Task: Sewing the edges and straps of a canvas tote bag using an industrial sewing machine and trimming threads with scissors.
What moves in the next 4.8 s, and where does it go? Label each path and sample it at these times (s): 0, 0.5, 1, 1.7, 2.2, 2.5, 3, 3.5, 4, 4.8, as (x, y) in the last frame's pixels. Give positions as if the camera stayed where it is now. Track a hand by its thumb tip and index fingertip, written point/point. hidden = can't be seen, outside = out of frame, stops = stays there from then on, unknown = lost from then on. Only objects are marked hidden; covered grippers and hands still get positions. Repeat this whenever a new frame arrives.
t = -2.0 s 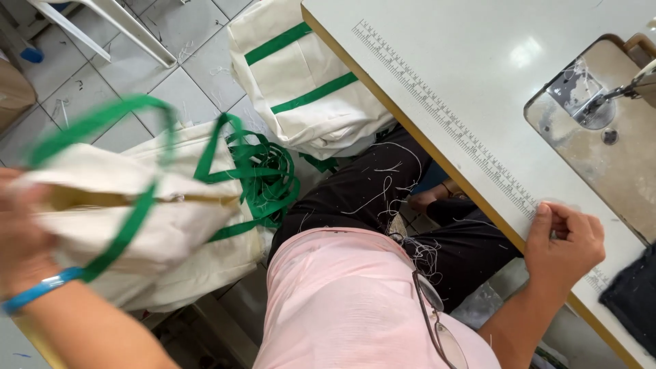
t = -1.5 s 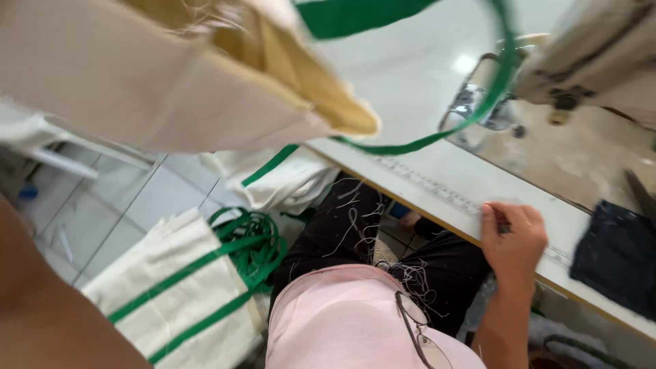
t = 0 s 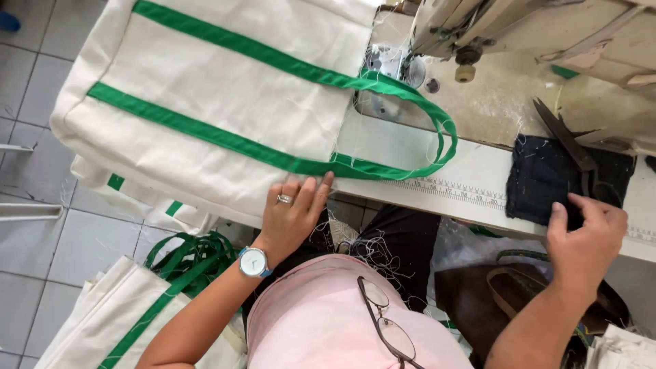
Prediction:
white canvas tote bag with green straps: (215, 97) (209, 101) (209, 109) (215, 105) (215, 105) (215, 105) (224, 84) (220, 86) (210, 81) (207, 107)
large black scissors: (582, 159) (585, 164) (416, 254) (411, 231) (440, 232) (480, 216) (487, 213) (433, 187) (439, 197) (386, 188)
left hand: (324, 182)/(329, 175) (316, 201)/(313, 200) (308, 207)/(309, 204) (289, 268)/(304, 278) (36, 282)/(20, 293) (331, 224)/(327, 215) (177, 17)/(172, 37) (235, 55)/(185, 49) (350, 44)/(359, 18) (348, 74)/(340, 84)
right hand: (559, 207)/(572, 194) (589, 207)/(602, 195) (429, 302)/(450, 280) (431, 263)/(433, 251) (451, 263)/(440, 263) (483, 254)/(479, 254) (486, 257)/(475, 258) (433, 232)/(429, 230) (425, 247)/(427, 244) (380, 237)/(377, 244)

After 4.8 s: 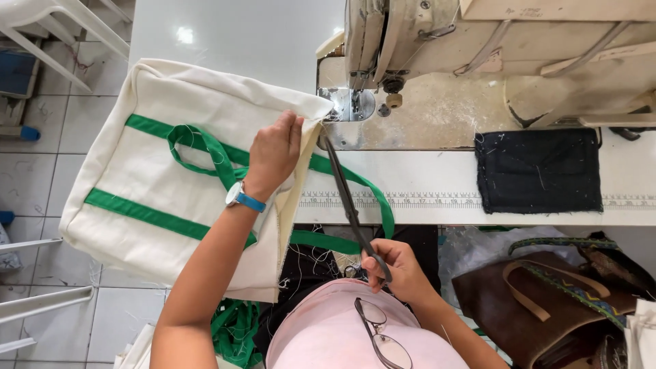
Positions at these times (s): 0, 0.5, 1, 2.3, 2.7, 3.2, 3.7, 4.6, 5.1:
white canvas tote bag with green straps: (190, 174) (195, 175) (207, 178) (189, 188) (189, 186) (203, 175) (187, 177) (185, 175) (193, 178)
large black scissors: (352, 213) (330, 212) (362, 225) (317, 188) (317, 182) (461, 197) (539, 157) stops
left hand: (301, 120)/(298, 129) (299, 121)/(289, 139) (77, 161)/(80, 151) (282, 113)/(287, 119) (285, 111)/(285, 111) (315, 206)/(296, 184) (242, 142)/(229, 155) (298, 179)/(276, 152) (281, 185)/(277, 173)
right hand: (361, 259)/(363, 266) (371, 226)/(348, 254) (400, 265)/(378, 274) (308, 231)/(316, 238) (304, 226)/(311, 231) (472, 240)/(463, 230) (446, 173)/(433, 163) (332, 189)/(351, 196) (313, 190)/(312, 177)

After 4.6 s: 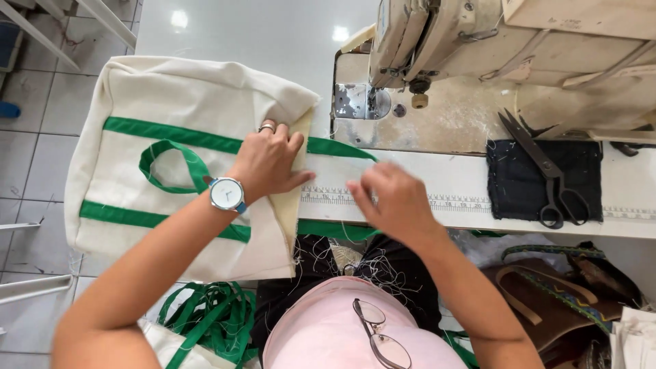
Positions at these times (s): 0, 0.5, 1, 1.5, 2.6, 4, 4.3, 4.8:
white canvas tote bag with green straps: (190, 164) (198, 167) (203, 167) (243, 165) (283, 156) (297, 142) (295, 153) (296, 159)
left hand: (309, 175)/(289, 147) (292, 180)/(290, 168) (301, 163)/(308, 163) (326, 135)/(334, 129) (350, 101)/(363, 96) (368, 129)/(365, 121) (367, 151)/(366, 140) (346, 214)/(328, 209)
right hand: (350, 187)/(367, 195) (330, 187)/(330, 174) (307, 199)/(308, 178) (344, 167)/(342, 148) (402, 129)/(373, 114) (585, 136)/(575, 136) (585, 140)/(589, 130) (392, 158)/(397, 144)

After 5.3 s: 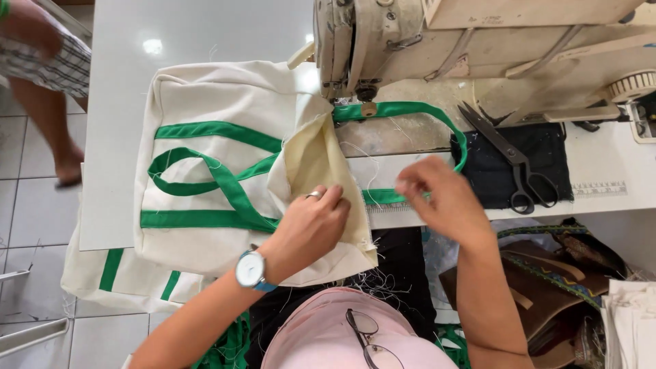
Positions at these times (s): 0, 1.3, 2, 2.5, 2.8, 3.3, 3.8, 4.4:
large black scissors: (515, 159) (432, 165) (405, 150) (429, 164) (539, 170) stops
left hand: (335, 218)/(338, 212) (331, 150)/(328, 148) (320, 127)/(318, 130) (324, 125)/(318, 128) (399, 315)/(390, 305) (301, 130)/(294, 119) (325, 145)/(334, 146) (321, 162)/(325, 159)
right hand: (404, 188)/(403, 180) (397, 156)/(408, 159) (368, 134)/(362, 137) (384, 147)/(381, 141) (498, 142)/(496, 125) (351, 214)/(345, 192) (347, 215)/(337, 195) (348, 208)/(342, 185)

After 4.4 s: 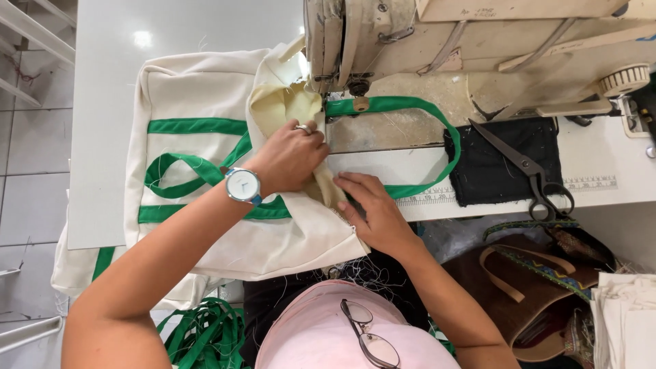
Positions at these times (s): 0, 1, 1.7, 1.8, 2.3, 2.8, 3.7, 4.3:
white canvas tote bag with green straps: (236, 166) (234, 162) (236, 162) (234, 160) (231, 154) (225, 109) (221, 94) (225, 152)
left hand: (313, 158)/(317, 155) (311, 200)/(319, 204) (322, 180)/(331, 156) (324, 179)/(330, 145) (322, 166)/(318, 140) (322, 127)/(310, 99) (278, 148)/(290, 134) (329, 287)/(318, 279)
right hand: (340, 204)/(333, 182) (356, 212)/(336, 200) (344, 213)/(330, 204) (344, 213)/(329, 204) (345, 205)/(331, 195) (343, 158)/(344, 163) (351, 138)/(333, 141) (340, 157)/(329, 134)

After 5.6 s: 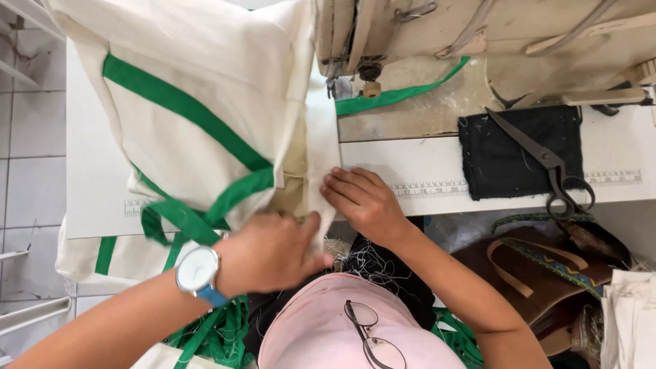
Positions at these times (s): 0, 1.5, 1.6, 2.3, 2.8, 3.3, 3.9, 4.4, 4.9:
white canvas tote bag with green straps: (210, 118) (216, 89) (216, 86) (211, 35) (214, 38) (203, 181) (182, 115) (176, 116) (175, 107)
left hand: (324, 254)/(307, 222) (308, 103)/(299, 74) (308, 97)/(300, 74) (301, 27)/(291, 36) (174, 96)/(163, 96) (341, 241)/(331, 236) (300, 128)/(279, 70) (273, 100)/(261, 96) (259, 90)/(253, 94)
right hand: (330, 195)/(321, 190) (327, 195)/(324, 189) (327, 191)/(323, 186) (330, 129)/(324, 125) (332, 133)/(327, 125) (327, 196)/(314, 180) (315, 192)/(309, 183) (333, 199)/(314, 180) (322, 189)/(312, 180)

